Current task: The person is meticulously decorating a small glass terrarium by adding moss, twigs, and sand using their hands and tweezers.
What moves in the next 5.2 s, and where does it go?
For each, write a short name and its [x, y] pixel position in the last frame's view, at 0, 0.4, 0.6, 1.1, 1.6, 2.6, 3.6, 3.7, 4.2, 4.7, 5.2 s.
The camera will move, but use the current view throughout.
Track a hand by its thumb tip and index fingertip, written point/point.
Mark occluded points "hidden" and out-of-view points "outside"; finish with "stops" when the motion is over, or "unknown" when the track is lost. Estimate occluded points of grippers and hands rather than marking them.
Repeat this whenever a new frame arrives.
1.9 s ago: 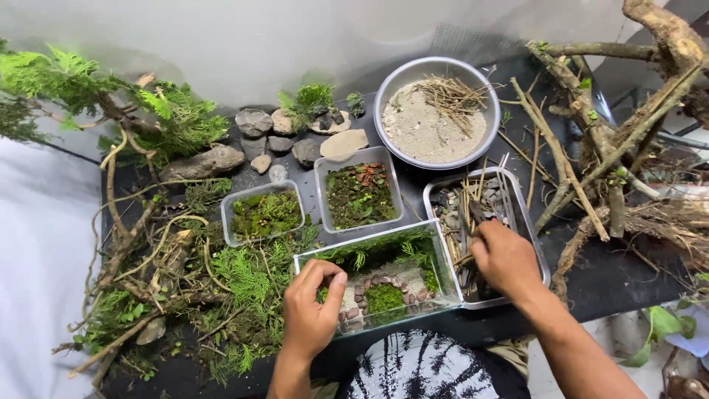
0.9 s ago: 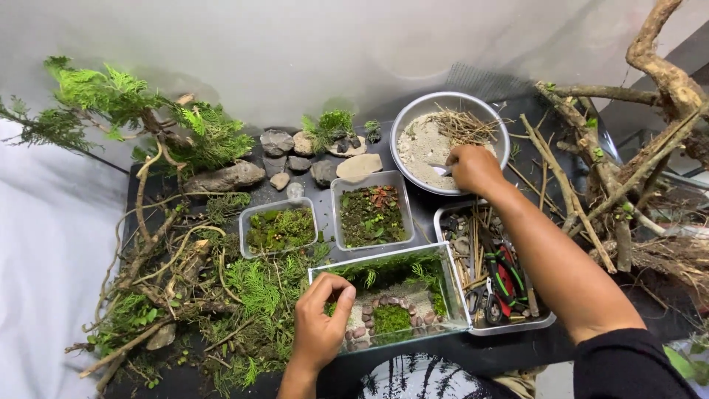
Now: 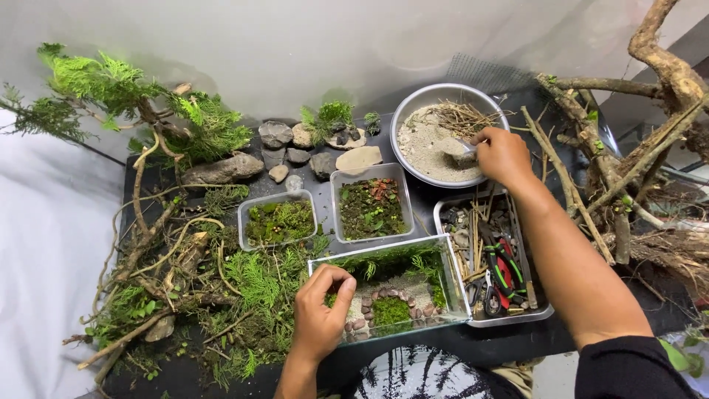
metal spoon: [465, 154] [461, 146] [441, 186] [379, 297] [373, 296] [377, 293] [373, 288] [372, 289] [366, 296] stops
left hand: [349, 282]/[352, 287] [348, 280]/[351, 285] [343, 276]/[349, 282] [338, 271]/[350, 267] [340, 271]/[349, 265] stops
right hand: [486, 147]/[471, 146] [480, 143]/[467, 143] [462, 173]/[449, 175] [398, 280]/[386, 286] [386, 294]/[385, 292] [396, 298]/[404, 300] [403, 296]/[403, 299] [404, 300]/[405, 301] [392, 305]/[394, 310] [398, 304]/[401, 307] [387, 307]/[393, 310]

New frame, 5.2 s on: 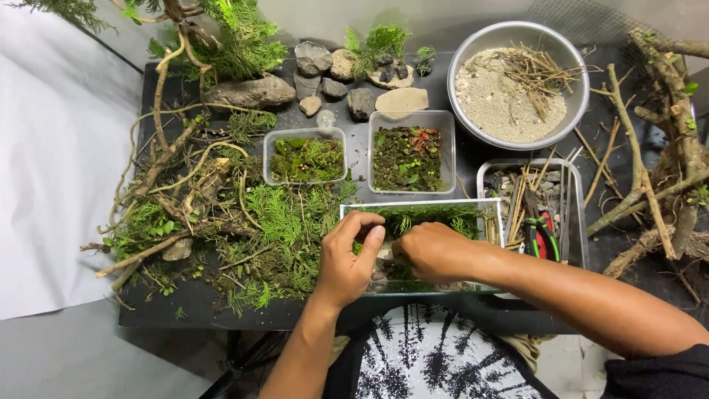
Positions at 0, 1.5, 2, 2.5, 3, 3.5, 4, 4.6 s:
metal spoon: [388, 250] hidden hidden [385, 257] [491, 218] [560, 153] [508, 120] [494, 119]
right hand: [410, 266]/[415, 270] [407, 276]/[413, 275] [411, 278]/[414, 281] [416, 275]/[413, 273] [523, 231]/[505, 220] [571, 170]/[569, 173] [529, 128]/[524, 123] [512, 133]/[505, 128]

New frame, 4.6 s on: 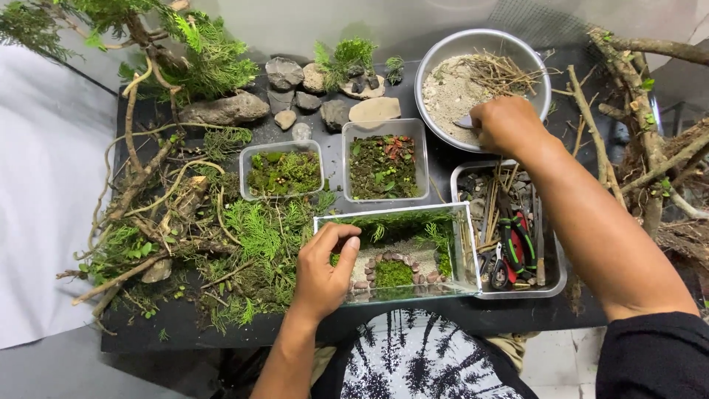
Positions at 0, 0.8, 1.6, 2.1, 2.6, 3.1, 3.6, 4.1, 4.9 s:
metal spoon: [466, 122] [494, 120] [431, 221] [406, 254] [413, 249] [416, 252] [452, 256] [508, 222] [489, 212]
left hand: [354, 236]/[363, 234] [354, 239]/[360, 232] [356, 238]/[362, 231] [355, 234]/[363, 231] [355, 233]/[364, 231] [354, 233]/[363, 231] [368, 259]/[391, 249] [366, 265]/[405, 243] [382, 266]/[419, 259]
right hand: [484, 134]/[478, 130] [513, 136]/[504, 128] [475, 225]/[446, 232] [442, 267]/[423, 261] [447, 276]/[441, 267] [454, 271]/[454, 266] [468, 269]/[465, 266] [528, 237]/[524, 232] [505, 225]/[499, 222]

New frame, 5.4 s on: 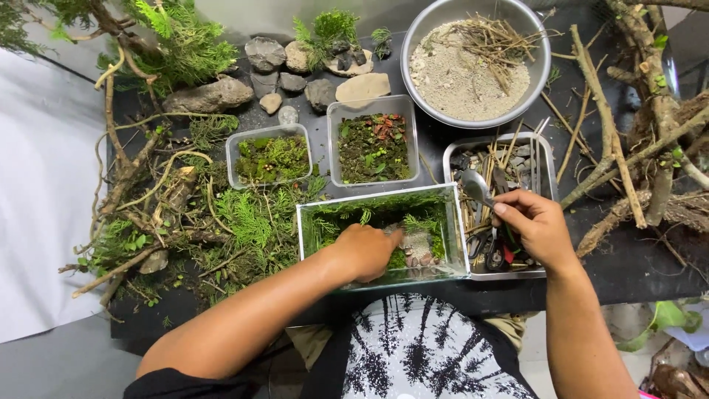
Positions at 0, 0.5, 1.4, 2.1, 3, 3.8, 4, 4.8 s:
metal spoon: [484, 195] [481, 195] [475, 220] stops
long metal tweezers: [535, 177] [535, 177] [537, 198] [487, 225] [460, 207] [535, 81] [507, 67] [528, 192]
left hand: [379, 256]/[398, 238] [383, 239]/[393, 228] [348, 234]/[347, 250] [341, 234]/[345, 240] [344, 229]/[347, 239] [343, 234]/[346, 240] [344, 232]/[345, 238] [344, 261]/[383, 237]
right hand: [497, 204]/[491, 197] [495, 207]/[490, 201] [532, 194]/[546, 194] [484, 236]/[455, 207] [434, 224]/[434, 221] [523, 80]/[525, 62] [484, 69]/[485, 51] [539, 206]/[540, 185]

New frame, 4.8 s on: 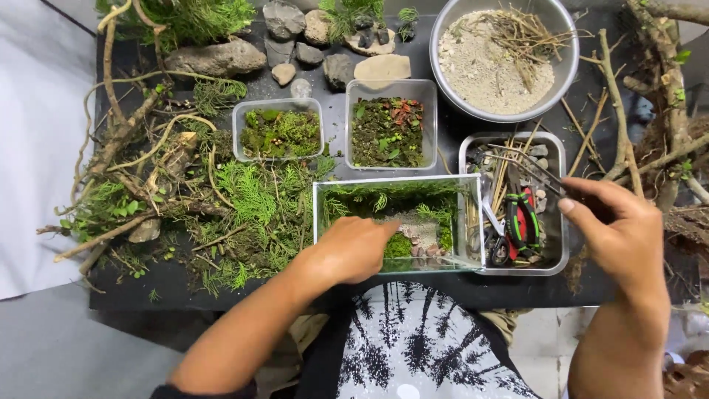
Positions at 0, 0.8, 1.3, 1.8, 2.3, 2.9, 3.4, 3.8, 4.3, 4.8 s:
long metal tweezers: [559, 187] [533, 194] [535, 192] [530, 194] [525, 192] stops
left hand: [359, 244]/[398, 223] [363, 232]/[395, 212] [360, 234]/[392, 220] [358, 235]/[394, 211] [367, 234]/[403, 230] [374, 232]/[400, 232] [375, 234]/[406, 229] [382, 237]/[416, 239] [379, 232]/[422, 226] [399, 231]/[436, 221]
right hand: [563, 203]/[566, 183] [538, 209]/[539, 190] [541, 209]/[542, 190] [535, 209]/[534, 192] [528, 208]/[528, 189] stops

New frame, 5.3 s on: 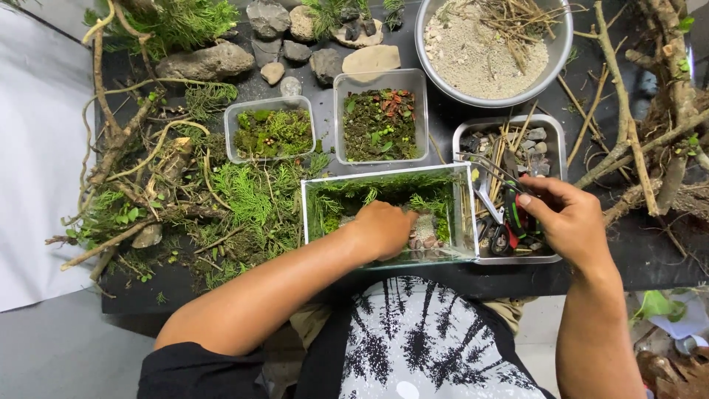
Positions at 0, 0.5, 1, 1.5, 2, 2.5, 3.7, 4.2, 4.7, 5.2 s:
long metal tweezers: [521, 184] [521, 184] [521, 184] [521, 185] [521, 184] [520, 185] [520, 185] [520, 184] [543, 186] [545, 211]
left hand: [389, 225]/[414, 216] [383, 230]/[429, 224] [386, 235]/[433, 238] [390, 235]/[434, 231] [391, 238]/[425, 240] [388, 230]/[427, 225] [382, 227]/[409, 214] [378, 232]/[408, 216] [370, 241]/[393, 233] [373, 241]/[415, 210]
right hand: [521, 199]/[521, 180] [523, 198]/[523, 179] [522, 198]/[522, 180] [522, 199]/[522, 180] [524, 198]/[523, 180] [524, 199]/[523, 180] [522, 198]/[521, 180] [521, 198]/[520, 181] [545, 205]/[546, 183] [502, 221]/[495, 213]

